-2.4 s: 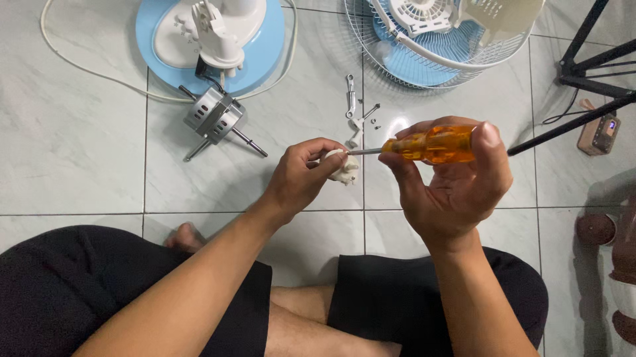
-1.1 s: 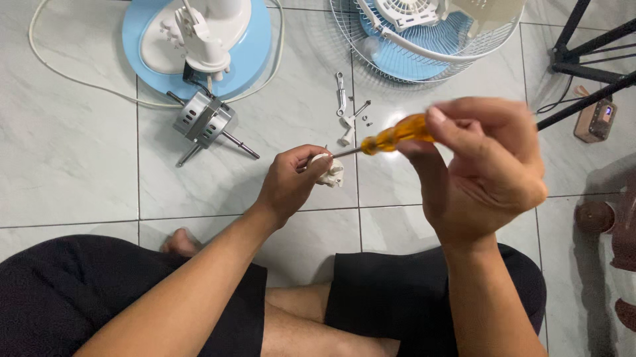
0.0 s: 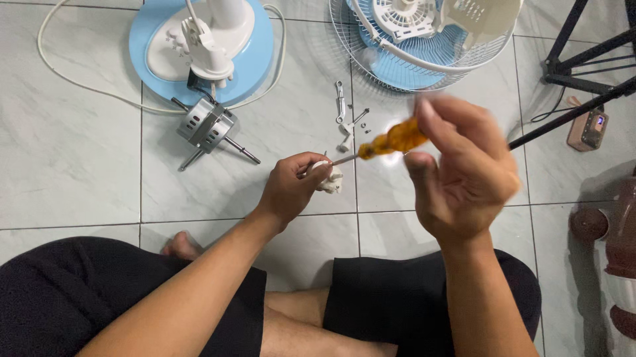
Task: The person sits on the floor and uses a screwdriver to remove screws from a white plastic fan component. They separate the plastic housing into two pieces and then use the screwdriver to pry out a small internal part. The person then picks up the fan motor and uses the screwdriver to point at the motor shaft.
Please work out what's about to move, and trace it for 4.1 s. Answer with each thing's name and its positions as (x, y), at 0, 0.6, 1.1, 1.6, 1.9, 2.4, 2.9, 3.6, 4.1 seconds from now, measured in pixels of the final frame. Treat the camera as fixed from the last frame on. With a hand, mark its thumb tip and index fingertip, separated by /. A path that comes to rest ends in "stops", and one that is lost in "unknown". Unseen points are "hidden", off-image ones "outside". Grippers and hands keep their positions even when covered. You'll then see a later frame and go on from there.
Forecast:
left hand: (329, 166)/(335, 169) (325, 169)/(331, 164) (326, 167)/(334, 162) (328, 168)/(335, 163) (325, 168)/(333, 162) (324, 166)/(330, 160) (322, 164)/(328, 157) stops
right hand: (403, 150)/(416, 117) (409, 140)/(415, 118) (419, 136)/(423, 115) (415, 131)/(420, 112) (417, 135)/(418, 119) (419, 132)/(424, 113) (417, 128)/(422, 113) (409, 137)/(416, 121) (411, 138)/(417, 116)

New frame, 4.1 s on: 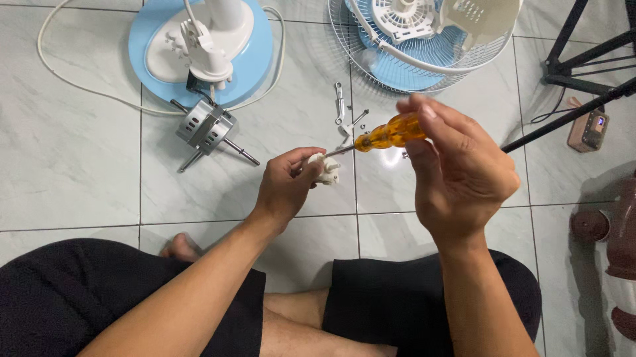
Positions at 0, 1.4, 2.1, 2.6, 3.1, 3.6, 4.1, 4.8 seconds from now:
orange-handled screwdriver: (382, 137) (388, 138) (392, 132) (419, 138) (408, 139) (387, 148) (378, 147) (374, 146)
white plastic gearbox housing: (325, 170) (326, 172) (326, 164) (319, 154) stops
left hand: (320, 162)/(327, 154) (322, 163)/(330, 154) (322, 159)/(326, 150) (313, 152)/(319, 139) (315, 151)/(320, 138) (313, 153)/(318, 141) stops
right hand: (408, 138)/(414, 117) (411, 128)/(429, 113) (385, 136)/(441, 111) (423, 142)/(489, 124) (413, 142)/(475, 123) (387, 154)/(433, 130) (383, 150)/(416, 125) (385, 155)/(415, 119)

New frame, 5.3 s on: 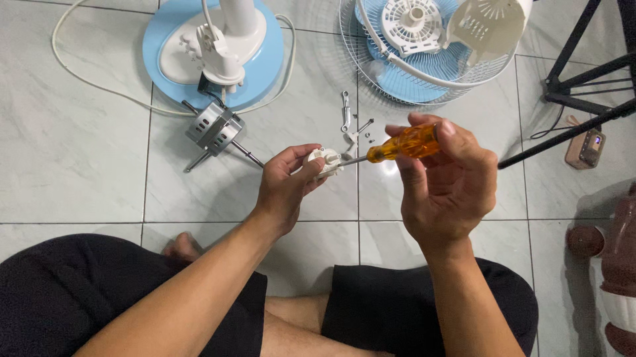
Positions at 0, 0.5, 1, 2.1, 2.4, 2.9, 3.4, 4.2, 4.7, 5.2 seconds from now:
orange-handled screwdriver: (393, 149) (411, 142) (467, 133) (429, 152) (417, 155) (377, 158) (377, 155) (384, 155) (383, 155) (437, 159)
white plastic gearbox housing: (325, 162) (331, 162) (320, 158) (322, 154) (323, 155) (316, 153) (313, 152) (313, 154) (312, 153) (316, 144)
left hand: (319, 162)/(321, 149) (325, 161)/(328, 150) (313, 157)/(314, 143) (329, 161)/(322, 150) (329, 163)/(319, 151) (323, 162)/(309, 148) (320, 158)/(309, 150) (320, 161)/(306, 152) (320, 161)/(306, 151) (323, 152)/(301, 137)
right hand: (399, 155)/(438, 132) (389, 150)/(455, 117) (465, 130)/(562, 114) (414, 152)/(499, 156) (404, 153)/(481, 151) (382, 172)/(410, 148) (391, 165)/(412, 131) (399, 151)/(415, 133) (396, 152)/(412, 134) (398, 144)/(414, 126)

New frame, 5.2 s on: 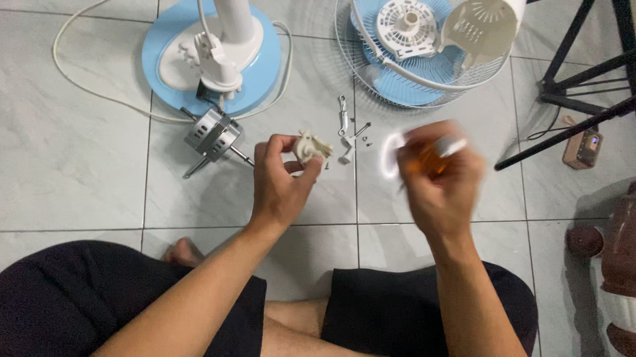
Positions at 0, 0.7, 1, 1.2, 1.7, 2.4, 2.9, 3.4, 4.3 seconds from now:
orange-handled screwdriver: (429, 162) (393, 172) (396, 175) (393, 178) (395, 176) (394, 174) (392, 176) (392, 172) (399, 177)
white plastic gearbox housing: (312, 149) (340, 150) (343, 152) (342, 152) (341, 155) (337, 151) (337, 168) (340, 160) (335, 154)
left hand: (319, 157)/(298, 142) (345, 174)/(320, 134) (327, 156)/(322, 149) (328, 158)/(322, 152) (326, 157)/(319, 159) (332, 166)/(322, 143) (324, 163)/(332, 151) (323, 154)/(335, 148) (326, 161)/(330, 139)
right hand: (391, 148)/(405, 130) (359, 160)/(360, 161) (362, 159)/(366, 161) (360, 160)/(367, 163) (360, 161)/(364, 162) (358, 168)/(357, 171) (348, 196)/(350, 163) (352, 177)/(356, 153) (359, 168)/(358, 164)

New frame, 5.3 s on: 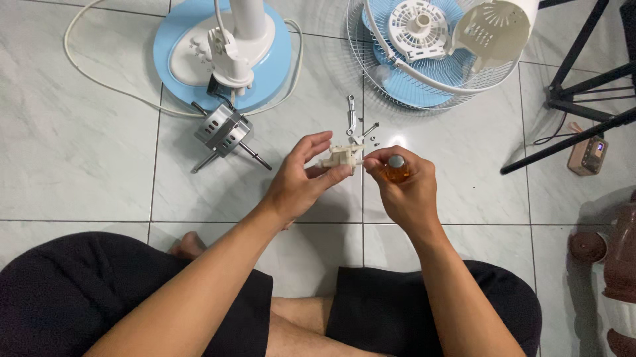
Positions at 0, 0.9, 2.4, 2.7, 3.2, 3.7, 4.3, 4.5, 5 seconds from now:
orange-handled screwdriver: (396, 171) (423, 186) (340, 138) (340, 134) (344, 134) (365, 121) (397, 132) (374, 115) (333, 101)
white plastic gearbox housing: (344, 157) (396, 145) stops
silver fan motor: (224, 130) (224, 130) (240, 126) (238, 124) (243, 124) (264, 125) (258, 113) (252, 115) (262, 109)
white plastic fan neck bracket: (233, 67) (233, 67) (233, 67) (233, 67) (233, 67) (260, 46) (234, 41) (220, 41) (221, 44)
left hand: (347, 169)/(328, 135) (337, 178)/(331, 164) (249, 126)/(228, 119) (260, 133)/(227, 120) (250, 120)/(252, 125) (245, 111)/(269, 119) (222, 91)/(265, 107) (213, 86)/(265, 106) (213, 100)/(253, 95)
right hand: (366, 159)/(367, 162) (411, 157)/(409, 156) (366, 141)/(351, 145) (363, 142)/(352, 145) (367, 143)/(352, 141) (379, 142)/(366, 133) (351, 138)/(344, 139) (327, 119)/(327, 114) (295, 126)/(298, 117)

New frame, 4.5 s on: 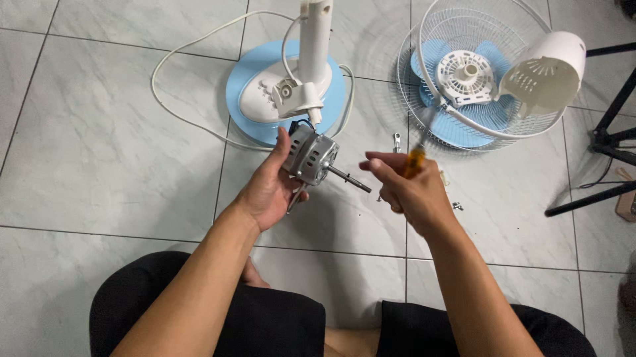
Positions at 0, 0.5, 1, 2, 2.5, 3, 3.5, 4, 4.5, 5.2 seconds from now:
orange-handled screwdriver: (415, 159) (376, 144) (369, 167) (359, 168) (359, 169) (357, 164) (364, 191) (349, 197) (350, 197) (359, 194)
silver fan motor: (310, 157) (322, 152) (335, 148) (324, 152) (317, 154) (299, 148) (292, 137) stops
white plastic fan neck bracket: (299, 101) (304, 102) (329, 104) (355, 117) (352, 121) (339, 113) (328, 108) (326, 109) (327, 111) (323, 113)
left hand: (278, 131)/(315, 146) (280, 144)/(306, 137) (284, 153)/(302, 124) (283, 149)/(299, 139) (280, 146)/(313, 142) (262, 137)/(296, 123) (269, 121)/(283, 103) (270, 117)/(285, 108) (277, 121)/(289, 104) (290, 128)/(299, 108)
right hand: (373, 161)/(370, 155) (342, 165)/(342, 157) (354, 171)/(350, 174) (308, 185)/(323, 165) (305, 181)/(316, 168) (315, 185)/(342, 159) (369, 220)/(363, 187) (371, 207)/(347, 203) (376, 201)/(336, 208) (376, 196)/(349, 211)

